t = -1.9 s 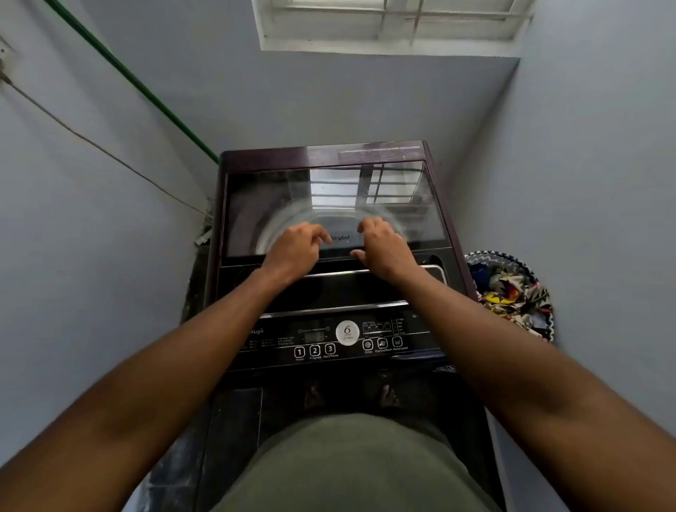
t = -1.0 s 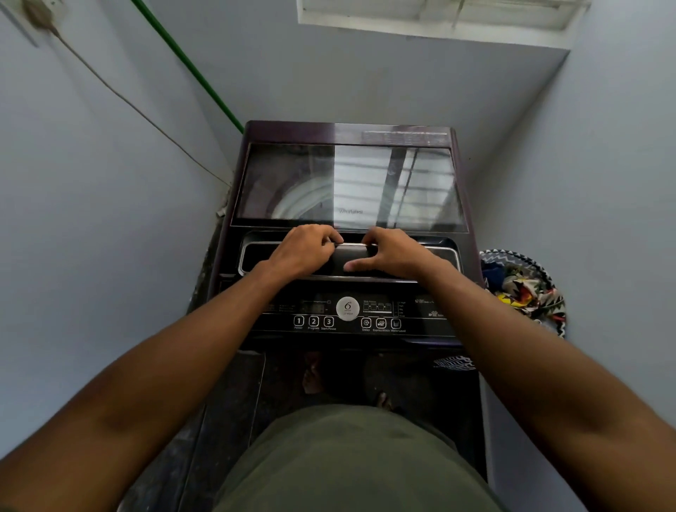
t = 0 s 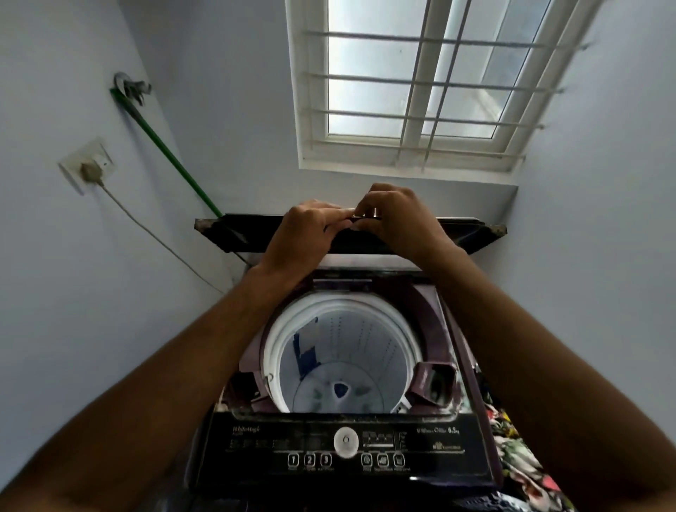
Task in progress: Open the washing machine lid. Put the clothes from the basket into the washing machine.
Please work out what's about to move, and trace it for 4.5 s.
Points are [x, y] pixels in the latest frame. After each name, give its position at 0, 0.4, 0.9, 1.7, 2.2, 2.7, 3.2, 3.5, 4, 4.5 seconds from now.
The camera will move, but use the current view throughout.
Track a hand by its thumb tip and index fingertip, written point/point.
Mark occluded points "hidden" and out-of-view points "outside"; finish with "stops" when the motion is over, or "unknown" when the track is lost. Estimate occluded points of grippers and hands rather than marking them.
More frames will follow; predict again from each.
glass washing machine lid with black trim: [349, 241] [347, 230] [349, 218] [350, 220] [339, 209] stops
colorful patterned cloth: [523, 464] [523, 464] [523, 464] [523, 464] [523, 464] [523, 464] [523, 464] [523, 464] [574, 414] [559, 419]
left hand: [348, 222]/[353, 208] [347, 169]/[350, 161] [335, 138]/[340, 131] [333, 154]/[339, 126] [366, 183]/[368, 166] [419, 268]/[425, 260] [501, 338]/[511, 335] [533, 376]/[541, 376] [539, 405]/[545, 403] [528, 416]/[531, 413]
right hand: [355, 223]/[359, 215] [367, 178]/[365, 160] [361, 175]/[364, 120] [356, 174]/[360, 123] [380, 198]/[378, 179] [436, 284]/[438, 275] [514, 358]/[515, 350] [547, 404]/[548, 397] [545, 428]/[555, 418] [524, 450]/[545, 442]

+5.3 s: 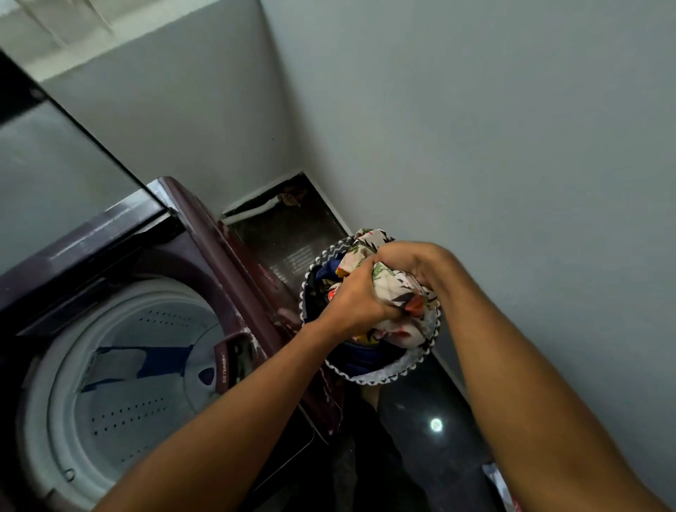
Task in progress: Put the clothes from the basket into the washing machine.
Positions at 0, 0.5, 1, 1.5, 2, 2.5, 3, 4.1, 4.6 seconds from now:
colorful patterned cloth: [393, 296] [337, 319] [80, 406] [100, 417] [218, 359] [240, 336] [240, 335] [216, 333] [223, 356]
left hand: [408, 314]/[389, 262] [346, 297]/[341, 254] [73, 359]/[61, 282] [44, 398]/[16, 366] [180, 386]/[165, 327] [297, 370]/[280, 297] [264, 339]/[254, 280] [141, 391]/[124, 358] [223, 386]/[173, 307]
right hand: [377, 273]/[374, 296] [320, 245]/[318, 269] [101, 263]/[105, 272] [7, 375]/[21, 362] [168, 306]/[156, 305] [270, 304]/[263, 277] [283, 322]/[290, 319] [128, 393]/[137, 369] [222, 362]/[174, 289]

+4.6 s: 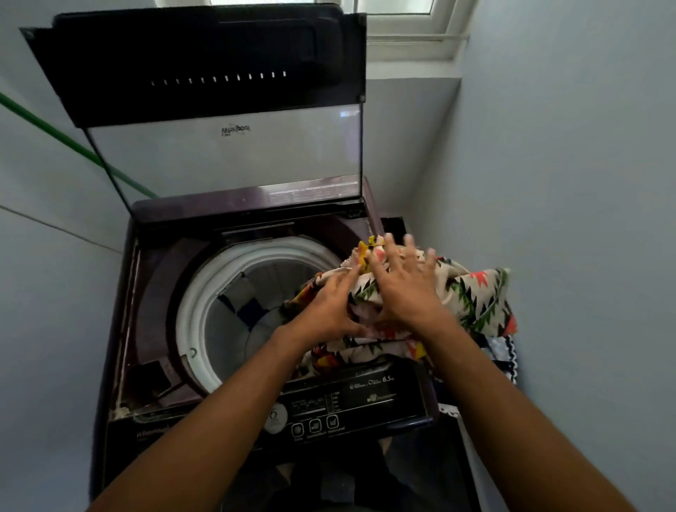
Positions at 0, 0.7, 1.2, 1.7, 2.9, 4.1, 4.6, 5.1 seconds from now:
colorful patterned cloth: [407, 306] [363, 302] [297, 304] [289, 331] [303, 327] stops
dark striped garment: hidden [464, 334] [464, 334] [464, 334] [464, 334] [444, 351] [478, 320] [462, 307]
left hand: [373, 333]/[358, 261] [332, 290]/[323, 252] [250, 302]/[241, 264] [263, 313]/[261, 294] [382, 259]/[385, 247] [452, 333]/[448, 314] [497, 339]/[481, 292] [470, 271]/[461, 269]
right hand: [372, 317]/[368, 248] [348, 276]/[336, 255] [263, 292]/[257, 263] [305, 303]/[312, 288] [396, 258]/[395, 261] [436, 361]/[441, 366] [497, 292]/[481, 293] [477, 260]/[451, 272]

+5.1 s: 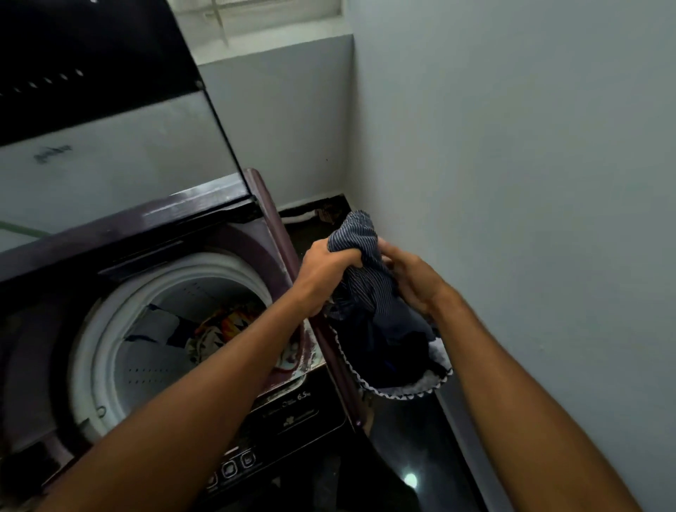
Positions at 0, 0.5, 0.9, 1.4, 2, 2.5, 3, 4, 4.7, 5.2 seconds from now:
dark striped garment: [375, 296] [291, 291] [215, 328] [271, 334] [298, 344] [300, 336] [276, 314] [248, 311] [272, 324] [264, 333]
left hand: [361, 263]/[358, 260] [238, 249]/[246, 245] [122, 262]/[128, 259] [180, 346]/[166, 356] [302, 312]/[305, 275] [325, 343]/[319, 280] [253, 313]/[248, 257] [158, 357]/[151, 311] [285, 316]/[261, 263] [256, 318]/[248, 310]
right hand: [373, 245]/[356, 261] [268, 278]/[256, 276] [144, 292]/[137, 289] [196, 320]/[200, 303] [296, 286]/[287, 267] [339, 329]/[332, 324] [262, 298]/[246, 289] [181, 344]/[178, 330] [279, 289]/[283, 244] [261, 278]/[256, 281]

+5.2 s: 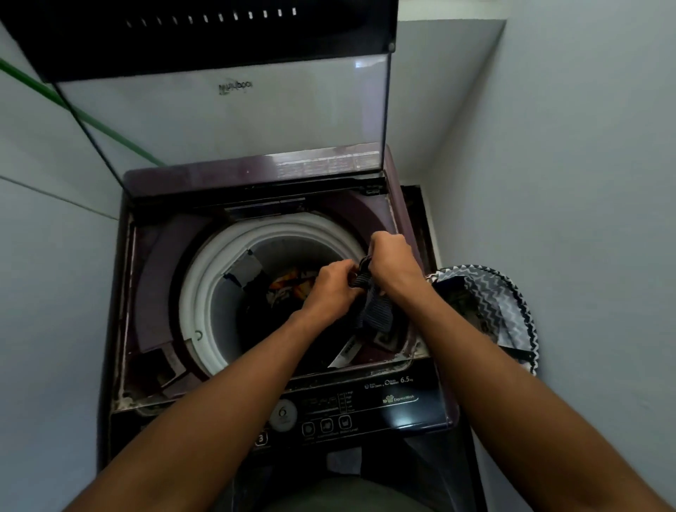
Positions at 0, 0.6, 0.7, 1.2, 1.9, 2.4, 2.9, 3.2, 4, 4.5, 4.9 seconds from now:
dark striped garment: [359, 306] [291, 317] [290, 318] [312, 300] stops
navy blue garment: [458, 369] [458, 369] [458, 369] [458, 369] [458, 369] [457, 362] [464, 361] [494, 338] [496, 292] [335, 264] [356, 293]
left hand: [364, 291]/[360, 281] [275, 294]/[279, 264] [275, 294]/[280, 266] [328, 263]/[330, 250] [472, 295]/[485, 290] [483, 321]/[485, 316] [482, 319]/[486, 313] [472, 336]/[480, 293] [511, 254]/[472, 199] [318, 220]/[286, 179] [281, 295]/[260, 271]
right hand: [383, 253]/[376, 256] [293, 280]/[289, 272] [294, 280]/[289, 277] [337, 245]/[337, 245] [489, 317]/[483, 313] [441, 362]/[448, 347] [440, 353]/[455, 364] [504, 308]/[516, 321] [507, 183]/[474, 183] [297, 167]/[281, 178] [267, 262]/[260, 252]

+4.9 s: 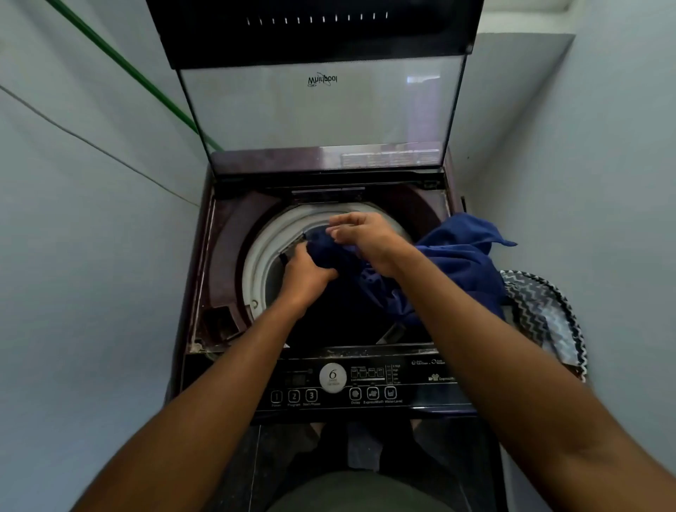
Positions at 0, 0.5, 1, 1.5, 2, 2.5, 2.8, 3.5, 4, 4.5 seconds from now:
navy blue garment: [412, 274] [444, 288] [488, 308] [494, 311] [417, 268] [419, 270] [440, 273] [482, 303] [483, 301] [466, 275]
left hand: [341, 270]/[323, 247] [419, 273]/[417, 242] [477, 308]/[479, 247] [470, 299]/[468, 242] [388, 236]/[385, 207] [347, 275]/[345, 243] [380, 270]/[378, 232] [482, 304]/[491, 244] [477, 300]/[488, 245] [437, 255]/[447, 211]
right hand: [333, 237]/[327, 228] [419, 229]/[410, 211] [492, 298]/[476, 249] [481, 268]/[469, 261] [404, 238]/[396, 222] [350, 262]/[347, 256] [387, 249]/[378, 244] [493, 301]/[482, 255] [493, 288]/[484, 285] [466, 238]/[461, 233]

